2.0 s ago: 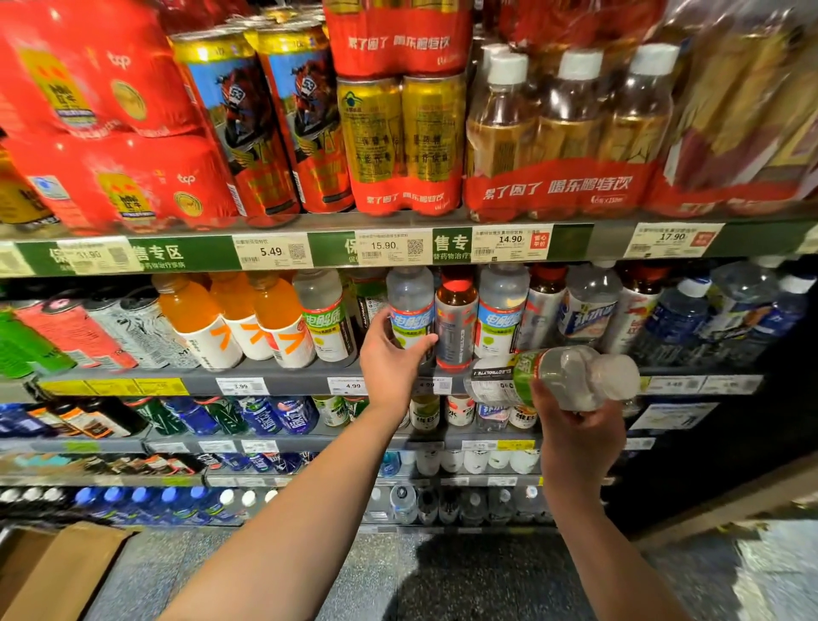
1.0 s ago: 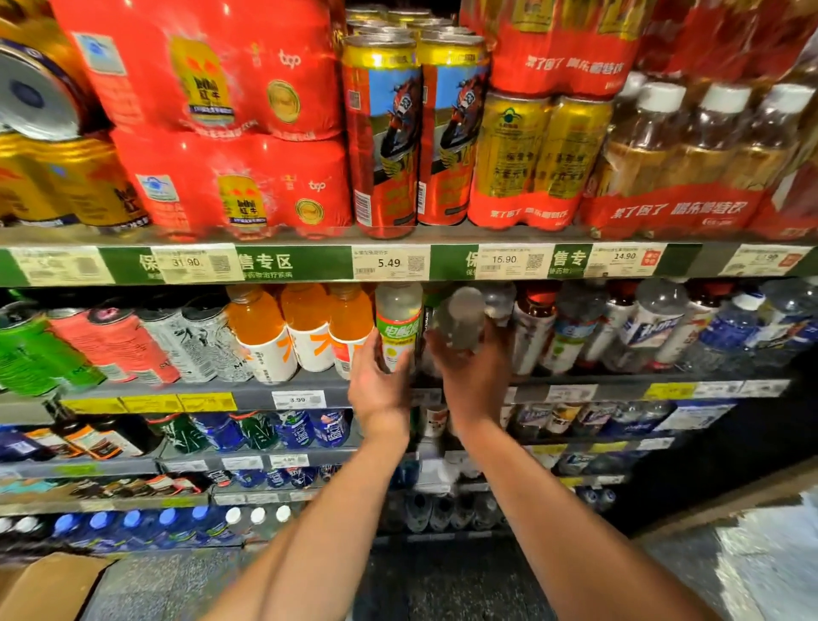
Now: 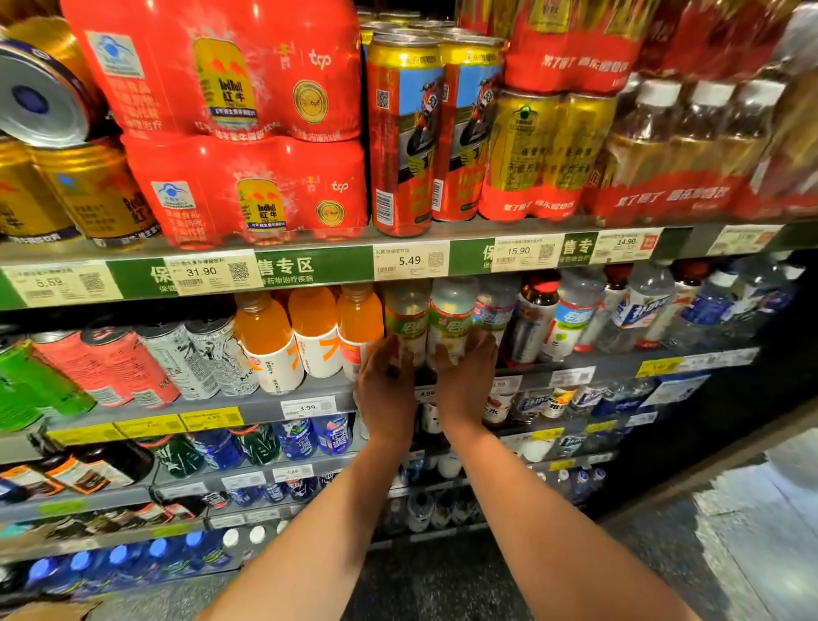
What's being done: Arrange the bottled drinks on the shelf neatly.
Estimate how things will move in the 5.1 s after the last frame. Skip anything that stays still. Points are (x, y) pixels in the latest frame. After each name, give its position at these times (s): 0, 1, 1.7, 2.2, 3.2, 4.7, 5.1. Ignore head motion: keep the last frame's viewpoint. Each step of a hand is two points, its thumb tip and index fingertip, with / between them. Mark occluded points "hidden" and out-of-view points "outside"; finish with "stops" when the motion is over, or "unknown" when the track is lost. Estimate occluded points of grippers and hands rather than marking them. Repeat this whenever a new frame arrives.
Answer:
clear bottle with light blue label: (571, 315) (573, 307) (567, 314) (571, 311) (695, 334) (560, 323) (536, 316)
silver bottle with red cap: (530, 323) (536, 320) (535, 314) (534, 315) (537, 309) (572, 304) (572, 304)
left hand: (404, 351)/(393, 338) (547, 343)/(511, 324) (542, 343)/(515, 323) (541, 344)/(510, 326) (553, 328)/(511, 312) (472, 337)/(438, 339) (466, 336)/(430, 325)
right hand: (439, 346)/(466, 331) (559, 321)/(588, 301) (544, 321)/(585, 304) (550, 323)/(587, 309) (660, 354)/(705, 327) (539, 346)/(568, 319) (516, 338)/(549, 314)

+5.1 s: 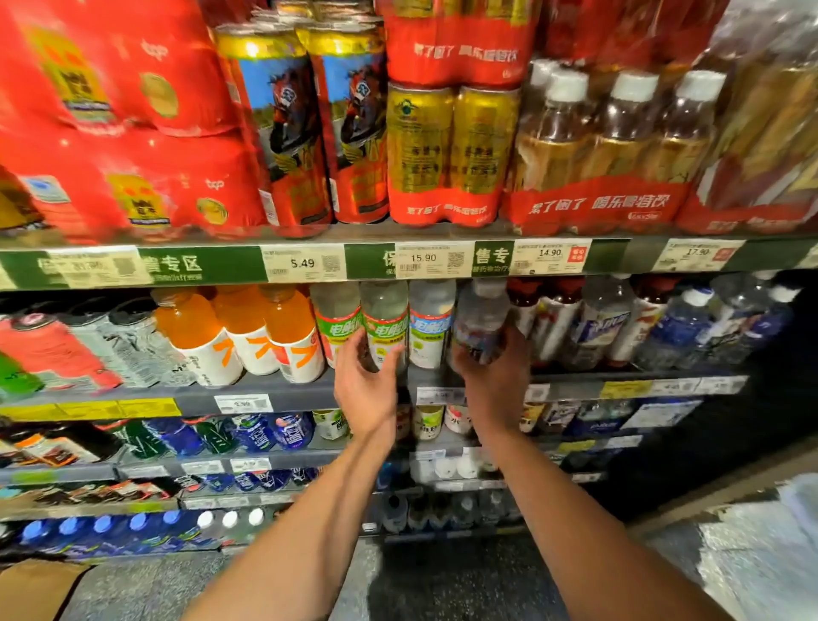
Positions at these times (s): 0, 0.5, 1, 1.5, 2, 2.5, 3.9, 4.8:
silver bottle with red cap: (638, 323) (638, 323) (638, 323) (638, 323) (643, 312) (670, 332) (777, 395) (621, 331)
clear bottle with blue and white label: (597, 324) (597, 324) (597, 324) (603, 321) (604, 318) (604, 319) (651, 319) (656, 307)
left hand: (398, 343)/(364, 329) (397, 361)/(385, 345) (513, 387)/(503, 375) (614, 354)/(571, 329) (611, 343)/(580, 320) (611, 344)/(579, 323) (661, 346)/(612, 316) (563, 348)/(550, 338)
right hand: (451, 348)/(491, 325) (459, 341)/(496, 322) (559, 350)/(588, 342) (643, 332)/(675, 309) (628, 323)/(666, 292) (656, 337)/(693, 309) (778, 396)/(808, 379) (610, 341)/(641, 312)

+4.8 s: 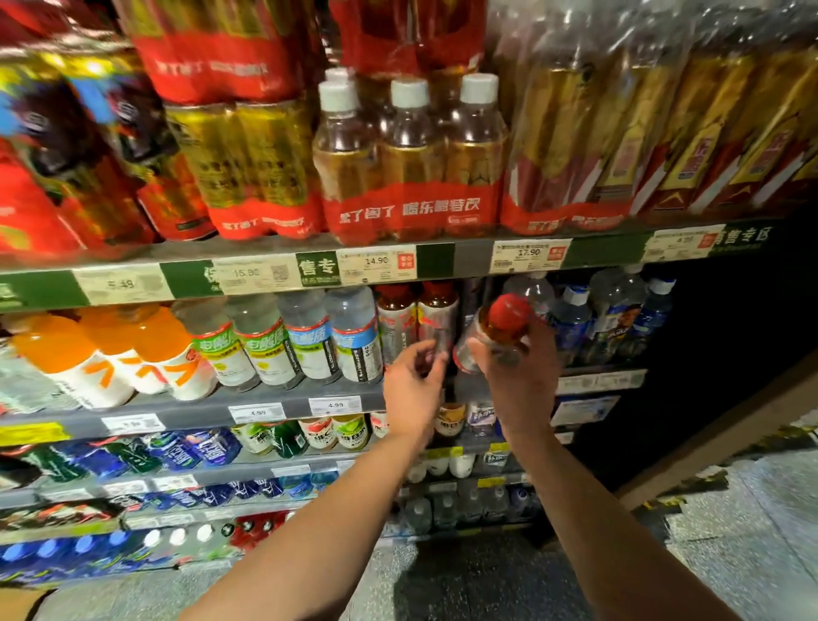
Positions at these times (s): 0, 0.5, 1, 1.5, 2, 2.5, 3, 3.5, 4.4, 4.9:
silver bottle with red cap: (492, 333) (477, 325) stops
clear bottle with blue and white label: (533, 297) (533, 297) (533, 297) (533, 297) (523, 317) (527, 318) (523, 314) (554, 318) (535, 315) (535, 315)
small blue Pocari Sweat bottle: (567, 325) (567, 325) (567, 325) (561, 319) (558, 323) (621, 343) (671, 367) (691, 369) (696, 370) (648, 335)
left hand: (442, 353)/(433, 342) (438, 364)/(429, 351) (453, 360)/(456, 344) (525, 358)/(518, 342) (520, 355)/(508, 337) (542, 355)/(501, 325) (553, 337)/(515, 324) (591, 340)/(551, 327) (617, 333)/(574, 313) (605, 343)/(588, 318)
right hand: (472, 344)/(504, 313) (449, 317)/(494, 301) (493, 335)/(522, 318) (547, 331)/(589, 299) (539, 335)/(579, 308) (610, 345)/(660, 323) (676, 373)/(712, 351) (692, 378)/(732, 355) (700, 382)/(735, 356) (646, 351)/(677, 315)

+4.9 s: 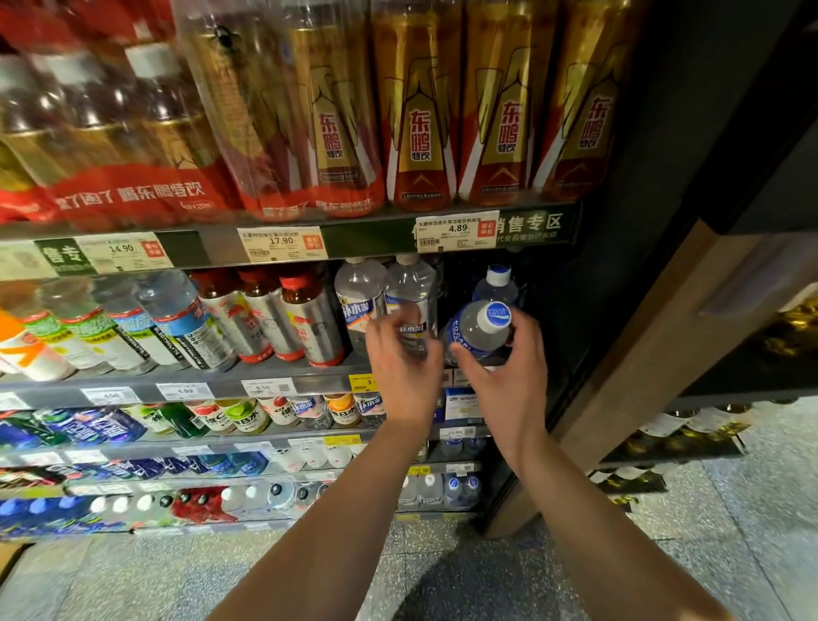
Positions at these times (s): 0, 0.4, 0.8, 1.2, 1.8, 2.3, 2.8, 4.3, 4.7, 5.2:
clear bottle with blue and white label: (362, 305) (362, 305) (362, 305) (362, 305) (362, 305) (362, 305) (362, 305) (365, 310) (371, 313) (376, 318)
small blue Pocari Sweat bottle: (477, 330) (462, 316) (458, 314) (453, 313) (461, 312) stops
small blue Pocari Sweat bottle: (495, 287) (495, 287) (498, 304) (500, 307) (508, 311) (505, 312) stops
left hand: (429, 338)/(407, 311) (454, 334)/(443, 300) (482, 338)/(438, 297) (477, 337)/(435, 297) (483, 333)/(454, 299) (419, 327)/(383, 306) (426, 318)/(393, 301) (391, 338)/(339, 313) (399, 347)/(348, 320) (366, 371)/(327, 346)
right hand: (454, 348)/(494, 310) (442, 328)/(472, 287) (486, 331)/(524, 290) (479, 335)/(514, 304) (489, 339)/(527, 309) (475, 338)/(527, 311) (461, 339)/(526, 310) (467, 342)/(523, 311) (465, 342)/(521, 308) (458, 360)/(513, 331)

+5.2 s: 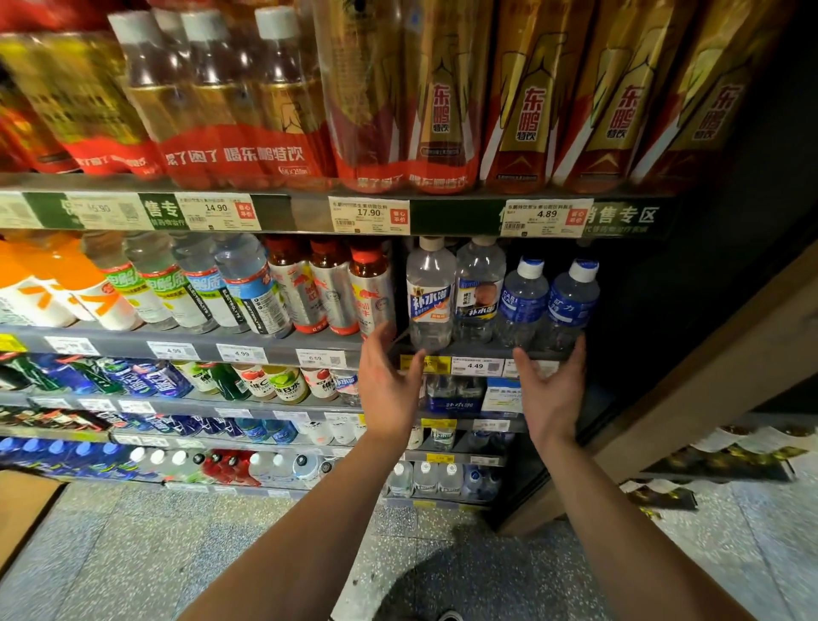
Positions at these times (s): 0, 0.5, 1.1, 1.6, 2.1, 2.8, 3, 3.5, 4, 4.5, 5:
clear bottle with blue and pink label: (346, 385) (346, 385) (346, 385) (346, 385) (348, 376) (338, 375) (342, 373) (352, 370) (380, 376) stops
orange vitamin drink bottle: (380, 387) (380, 387) (380, 387) (380, 387) (381, 378) (370, 370) (375, 370) (412, 423) (449, 458) (417, 444) (405, 450)
peach vitamin drink bottle: (321, 383) (321, 383) (321, 383) (321, 383) (321, 383) (321, 383) (321, 383) (321, 383) (321, 383) (317, 372) (320, 364)
left hand: (423, 351)/(388, 323) (335, 406)/(308, 373) (324, 458)/(308, 422) (362, 408)/(338, 385) (351, 390)/(333, 374) (342, 386)/(323, 369) (348, 384)/(329, 368) (368, 383)/(346, 375) (396, 389)/(370, 376) (344, 393)/(321, 380) (341, 375)/(315, 368)
right hand: (515, 350)/(574, 327) (422, 392)/(470, 377) (375, 442)/(413, 430) (388, 409)/(412, 394) (355, 388)/(394, 367) (345, 381)/(381, 368) (343, 384)/(386, 365) (382, 424)/(425, 418) (425, 458)/(460, 455) (397, 449)/(428, 439) (386, 456)/(411, 448)

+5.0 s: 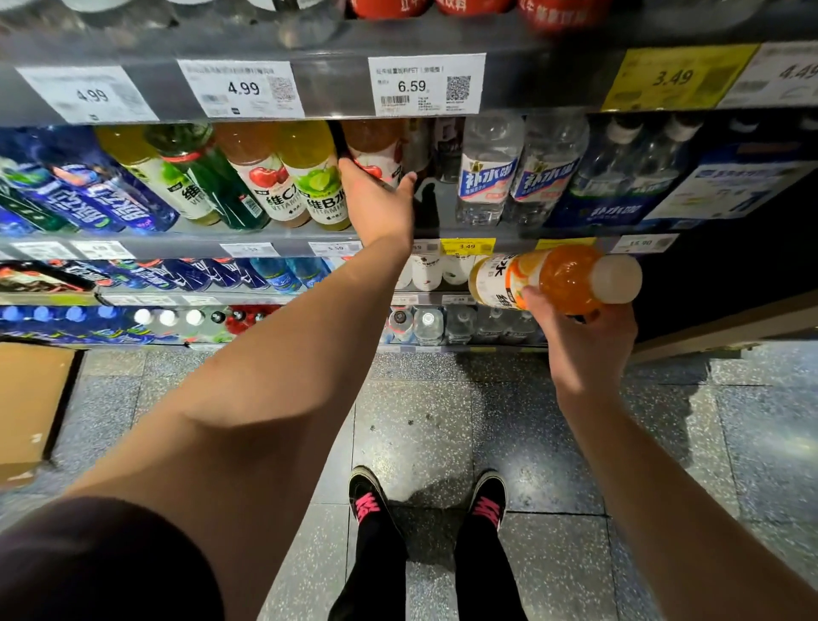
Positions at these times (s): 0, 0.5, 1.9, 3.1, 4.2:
orange vitamin drink bottle: (552, 280) (501, 245) (428, 163) stops
peach vitamin drink bottle: (376, 156) (378, 163) (374, 167) (370, 173) (370, 173)
yellow vitamin drink bottle: (316, 175) (316, 175) (316, 175) (321, 165) (434, 238)
peach vitamin drink bottle: (265, 175) (265, 175) (265, 175) (269, 172) (276, 163)
left hand: (412, 175)/(366, 166) (409, 187)/(367, 175) (397, 198)/(367, 174) (292, 213)/(261, 189) (318, 188)/(273, 176)
right hand: (528, 290)/(562, 276) (471, 244)/(522, 230) (395, 182)/(454, 180) (291, 195)/(356, 164) (367, 254)/(422, 241)

